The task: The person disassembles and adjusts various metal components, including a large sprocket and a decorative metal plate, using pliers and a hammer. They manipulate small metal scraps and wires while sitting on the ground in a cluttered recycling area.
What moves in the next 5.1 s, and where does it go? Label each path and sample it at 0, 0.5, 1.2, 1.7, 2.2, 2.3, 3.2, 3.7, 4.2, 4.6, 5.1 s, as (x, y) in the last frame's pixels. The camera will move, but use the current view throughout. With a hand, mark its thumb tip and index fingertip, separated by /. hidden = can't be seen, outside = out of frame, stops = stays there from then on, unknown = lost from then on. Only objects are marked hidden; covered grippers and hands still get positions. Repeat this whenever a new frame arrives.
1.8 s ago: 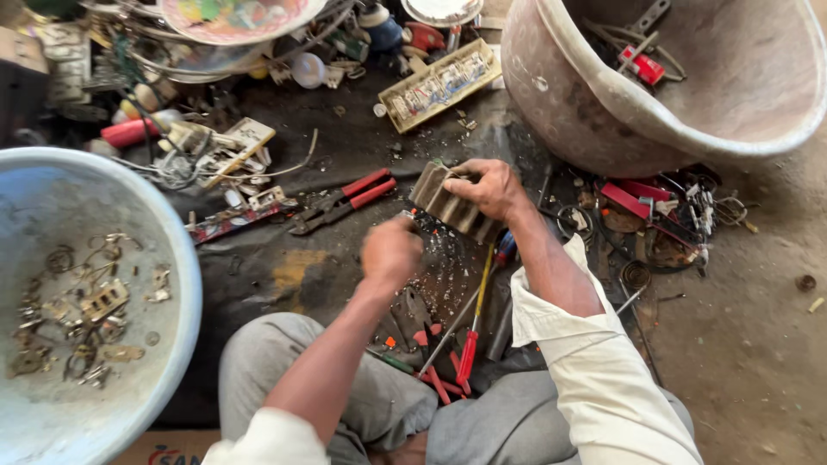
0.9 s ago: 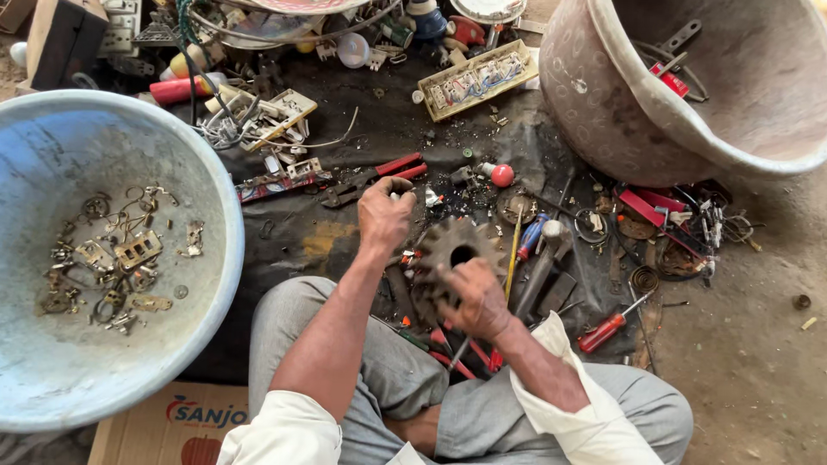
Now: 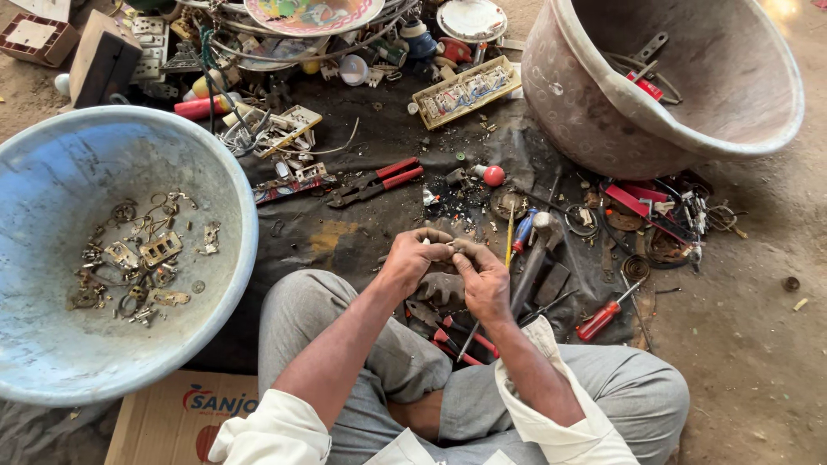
small metal scrap part: (448, 245) (465, 251) (476, 232) (480, 240) (480, 243) (479, 241) (479, 244) (477, 241) (456, 248) (466, 243) (477, 238)
left hand: (454, 243)/(453, 237) (458, 252)/(462, 247) (475, 236)/(472, 226) (475, 237)/(477, 236) (473, 241)/(474, 240) (475, 241)/(476, 238) (473, 238)/(473, 238) (473, 235)/(475, 235) (456, 230)/(463, 223) (465, 229)/(468, 224) (468, 235)/(474, 236)
right hand: (452, 249)/(455, 232) (473, 244)/(466, 241) (482, 238)/(476, 229) (488, 240)/(481, 238) (489, 242)/(480, 244) (488, 241)/(481, 243) (488, 243)/(484, 235) (484, 243)/(478, 239) (498, 243)/(491, 231) (471, 247)/(471, 233) (490, 237)/(482, 235)

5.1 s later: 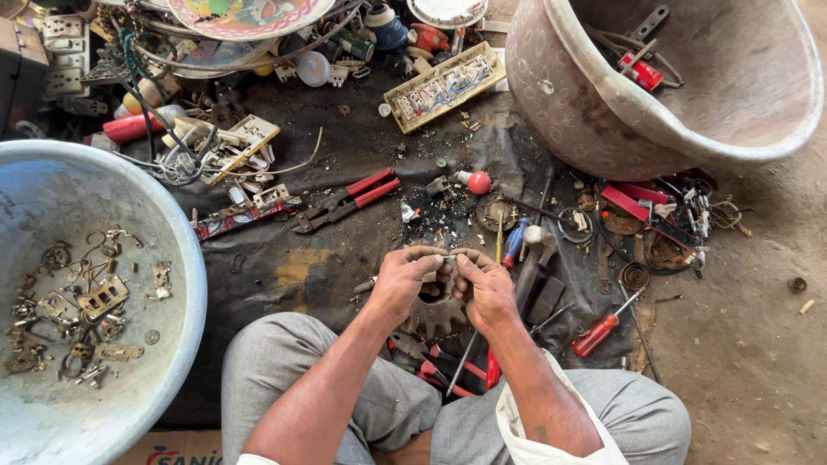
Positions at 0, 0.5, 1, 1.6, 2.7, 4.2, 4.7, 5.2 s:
left hand: (438, 257)/(444, 256) (434, 253)/(441, 256) (436, 255)/(441, 261) (390, 229)/(398, 226) (437, 273)/(436, 265) (110, 283)/(121, 254) (262, 287)/(271, 259) (417, 269)/(422, 259)
right hand: (463, 257)/(454, 254) (459, 255)/(452, 261) (457, 256)/(449, 263) (472, 252)/(460, 257) (451, 260)/(445, 267) (452, 252)/(446, 248) (451, 274)/(445, 234) (445, 277)/(448, 228)

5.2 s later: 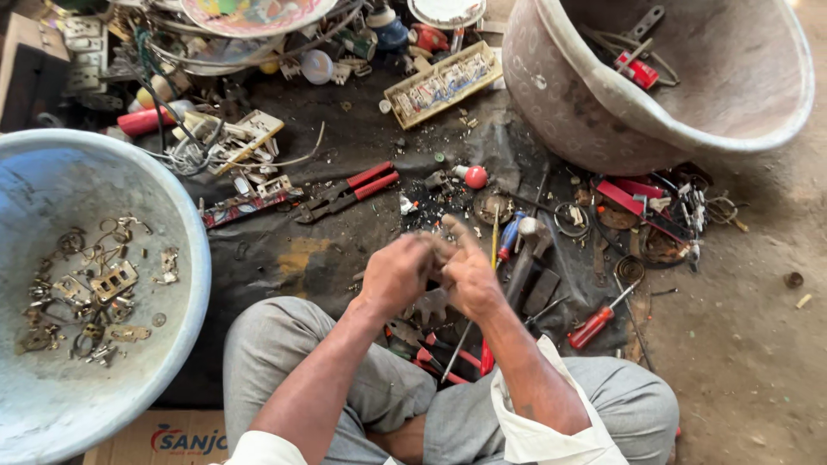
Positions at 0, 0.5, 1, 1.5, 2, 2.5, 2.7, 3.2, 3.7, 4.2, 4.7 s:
red and black handled pliers: (430, 349) (430, 349) (426, 348) (429, 350) (448, 289) (436, 280) (431, 281) (432, 279) (420, 286) stops
small metal scrap part: (437, 251) (401, 223) (402, 220) (400, 210) (410, 218) (421, 226) (421, 229) (421, 230) (412, 232) stops
left hand: (419, 256)/(424, 247) (395, 221)/(396, 209) (396, 216)/(401, 206) (395, 218)/(397, 201) (404, 215)/(408, 207) (412, 223)/(417, 216) (414, 227)/(420, 220) (416, 228)/(420, 221) (407, 226)/(415, 235) (404, 224)/(409, 236) (402, 225)/(408, 235)
right hand: (447, 266)/(450, 218) (471, 293)/(477, 288) (447, 357)/(450, 345) (444, 357)/(450, 343) (445, 313)/(442, 308) (431, 312)/(427, 307) (431, 315)/(427, 315) (423, 297)/(432, 300) (414, 307)/(418, 311) (415, 306)/(418, 314) (419, 300)/(434, 288)

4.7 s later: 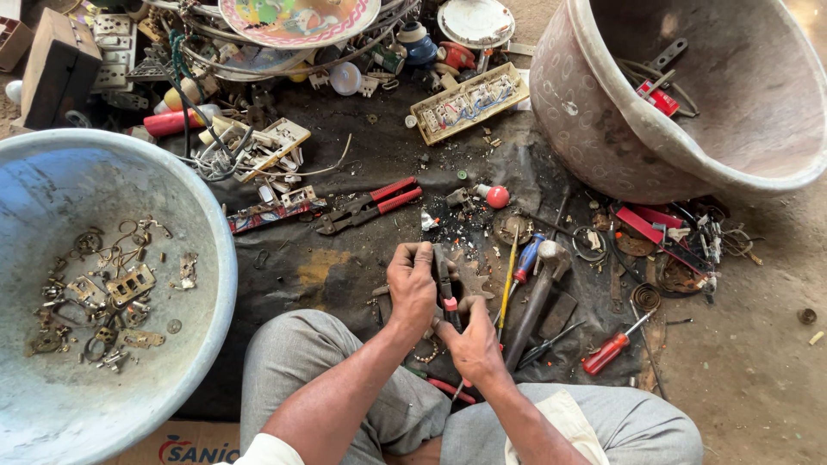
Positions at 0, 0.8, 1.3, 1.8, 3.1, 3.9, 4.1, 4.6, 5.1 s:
left hand: (426, 243)/(431, 253) (434, 246)/(436, 259) (433, 247)/(435, 260) (432, 248)/(435, 259) (410, 236)/(431, 242) (410, 235)/(429, 236) (416, 236)/(431, 236) (418, 236)/(435, 236) (420, 238)/(430, 241)
right hand: (439, 319)/(454, 308) (440, 329)/(435, 327) (441, 335)/(432, 326) (442, 332)/(439, 320) (439, 341)/(442, 337) (439, 349)/(430, 342) (443, 352)/(434, 343) (448, 351)/(434, 341) (449, 351)/(443, 344)

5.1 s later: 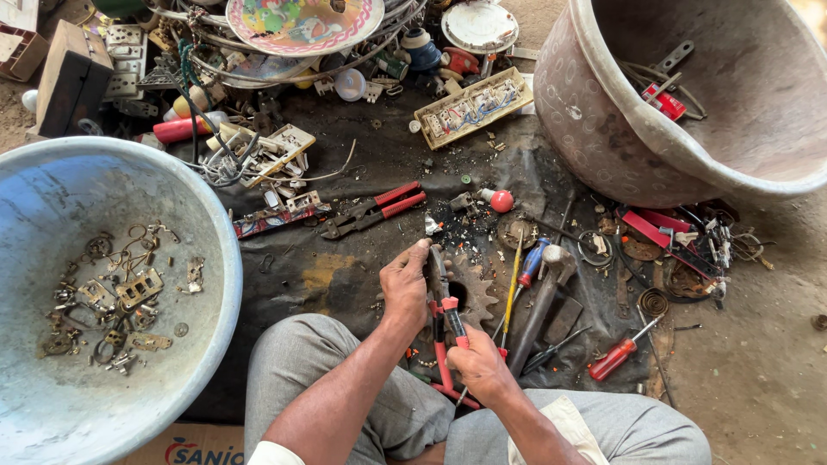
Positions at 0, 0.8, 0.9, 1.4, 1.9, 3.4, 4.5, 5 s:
small metal scrap part: (430, 245) (431, 248) (433, 248) (429, 253) (435, 256) (425, 249) (420, 229) hidden
left hand: (422, 243)/(433, 246) (423, 243)/(437, 246) (424, 240)/(443, 246) (421, 244)/(448, 250) (424, 248)/(448, 257) (414, 244)/(424, 243) (418, 222)/(418, 225) (496, 186)/(505, 185)
right hand: (452, 356)/(446, 349) (444, 355)/(444, 343) (443, 352)/(443, 337) (439, 355)/(439, 338) (435, 362)/(438, 338) (430, 361)/(432, 344) (443, 352)/(438, 334) (446, 348)/(439, 330)

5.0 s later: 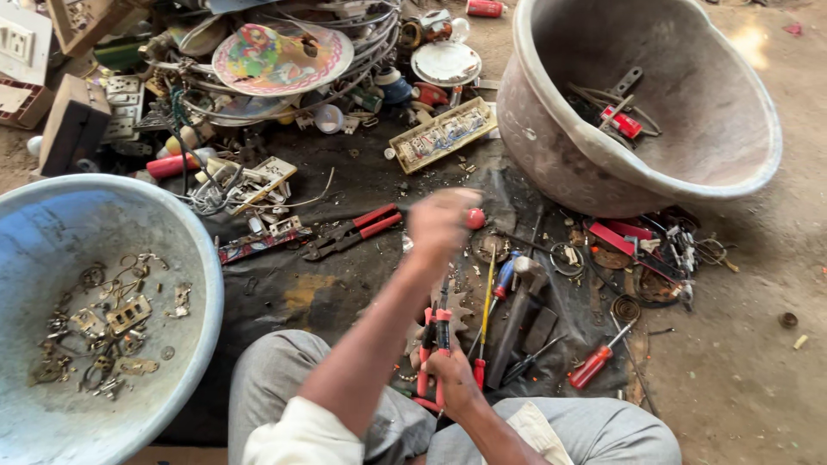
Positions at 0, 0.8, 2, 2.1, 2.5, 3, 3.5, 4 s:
red and black handled pliers: (437, 318) (432, 320) (470, 288) (484, 283) (434, 321) (429, 316) stops
left hand: (464, 204)/(472, 203) (364, 232)/(406, 245) (431, 289)/(451, 295) (426, 287)/(441, 285) (403, 253)/(405, 231) (411, 261)/(414, 239) (406, 260)/(408, 240) (397, 253)/(419, 257)
right hand: (426, 361)/(420, 345) (463, 372)/(422, 322) (466, 346)/(457, 282) (473, 344)/(468, 280) (444, 367)/(426, 331) (436, 363)/(421, 340) (435, 363)/(419, 330) (430, 353)/(439, 302)

